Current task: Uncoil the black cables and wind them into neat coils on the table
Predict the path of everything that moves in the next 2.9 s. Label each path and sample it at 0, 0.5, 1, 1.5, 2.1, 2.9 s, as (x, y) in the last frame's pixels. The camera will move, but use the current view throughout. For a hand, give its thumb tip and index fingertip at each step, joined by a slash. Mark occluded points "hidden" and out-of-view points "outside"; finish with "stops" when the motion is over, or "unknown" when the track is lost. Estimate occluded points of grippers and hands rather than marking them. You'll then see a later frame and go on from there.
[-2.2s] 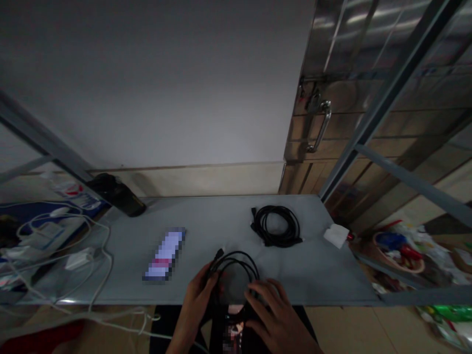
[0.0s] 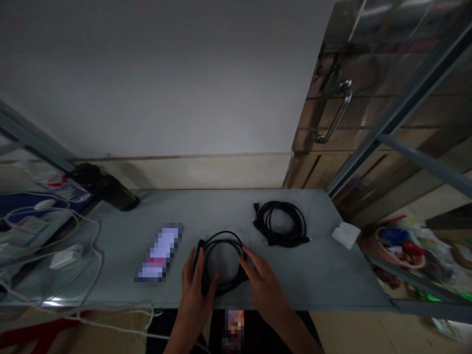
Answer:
thin black cable: (223, 263) (220, 253) (214, 236) stops
thick black cable: (281, 224) (281, 224) (281, 224) (281, 224) (289, 229) (349, 242)
left hand: (214, 274)/(203, 250) (217, 278)/(207, 251) (215, 261)/(204, 242) (208, 258)/(202, 248) (207, 258)/(201, 250) (205, 270)/(201, 259)
right hand: (258, 279)/(238, 256) (247, 273)/(240, 251) (282, 252)/(285, 232) (284, 249)/(281, 234) (287, 251)/(284, 245) (358, 268)/(342, 278)

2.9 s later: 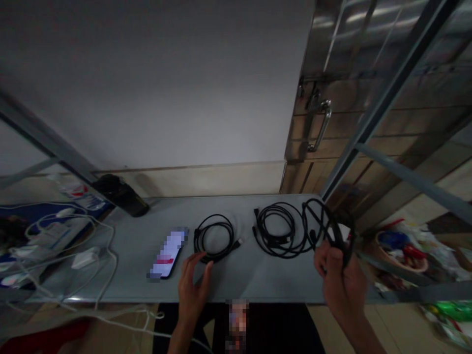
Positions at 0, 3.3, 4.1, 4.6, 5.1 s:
thick black cable: (328, 232) (380, 223) (429, 207) outside (411, 227)
left hand: (209, 265)/(205, 256) (359, 176)/(354, 181) (343, 234)/(329, 246) (348, 299)/(339, 289) (344, 224)/(338, 223)
right hand: (331, 249)/(323, 261) outside/(401, 217) unknown

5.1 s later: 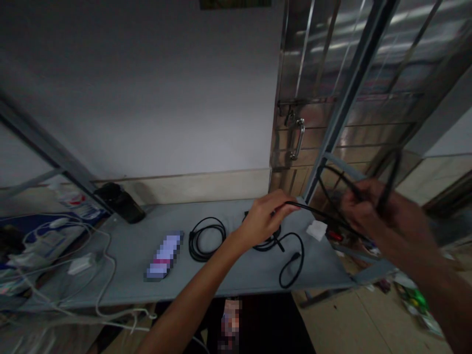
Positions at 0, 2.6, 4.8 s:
thick black cable: (343, 208) (319, 244) hidden
left hand: (297, 207)/(298, 210) (240, 225)/(242, 223) unknown

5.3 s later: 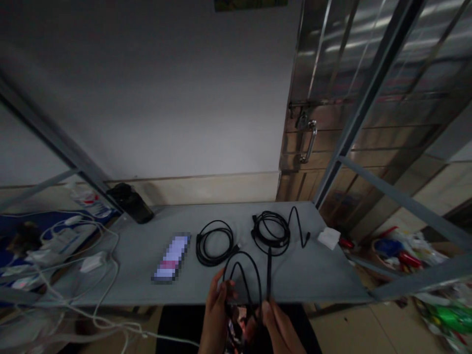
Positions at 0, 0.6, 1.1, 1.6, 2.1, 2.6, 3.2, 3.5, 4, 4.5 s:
thick black cable: (245, 280) (249, 271) (258, 279) (247, 278) (242, 278) (240, 286) (229, 275) (220, 249) stops
left hand: (229, 279)/(225, 270) (234, 283)/(229, 264) (245, 298)/(246, 286) (247, 329)/(247, 326) (230, 310)/(230, 315) (214, 300)/(220, 300) (214, 271)/(212, 273) (206, 247)/(202, 249) (204, 246)/(188, 237) (227, 259)/(228, 244)

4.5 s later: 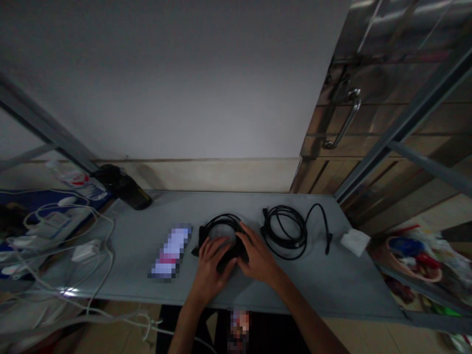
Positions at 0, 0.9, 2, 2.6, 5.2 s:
thick black cable: (288, 232) (290, 236) (292, 251) (300, 268) hidden
left hand: (232, 259)/(234, 243) (227, 258)/(235, 246) (225, 251)/(225, 245) (224, 253)/(225, 248) unknown
right hand: (241, 258)/(235, 234) (303, 266)/(298, 257) (291, 266)/(289, 263) (295, 287)/(292, 278) unknown

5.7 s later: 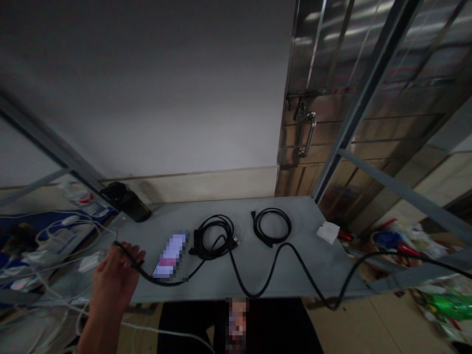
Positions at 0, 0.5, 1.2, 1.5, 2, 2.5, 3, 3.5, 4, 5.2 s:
thick black cable: (269, 273) (272, 273) (265, 269) (268, 261) (269, 269) (264, 272) (259, 278) (247, 276) (222, 250) (219, 244)
left hand: (123, 238)/(124, 254) (216, 257)/(218, 264) (249, 259)/(251, 268) (258, 254)/(260, 262) (256, 253)/(258, 266) (250, 251)/(247, 252) (251, 261)/(252, 249) (242, 260)/(246, 257) (217, 232)/(218, 229) (211, 232)/(216, 222)

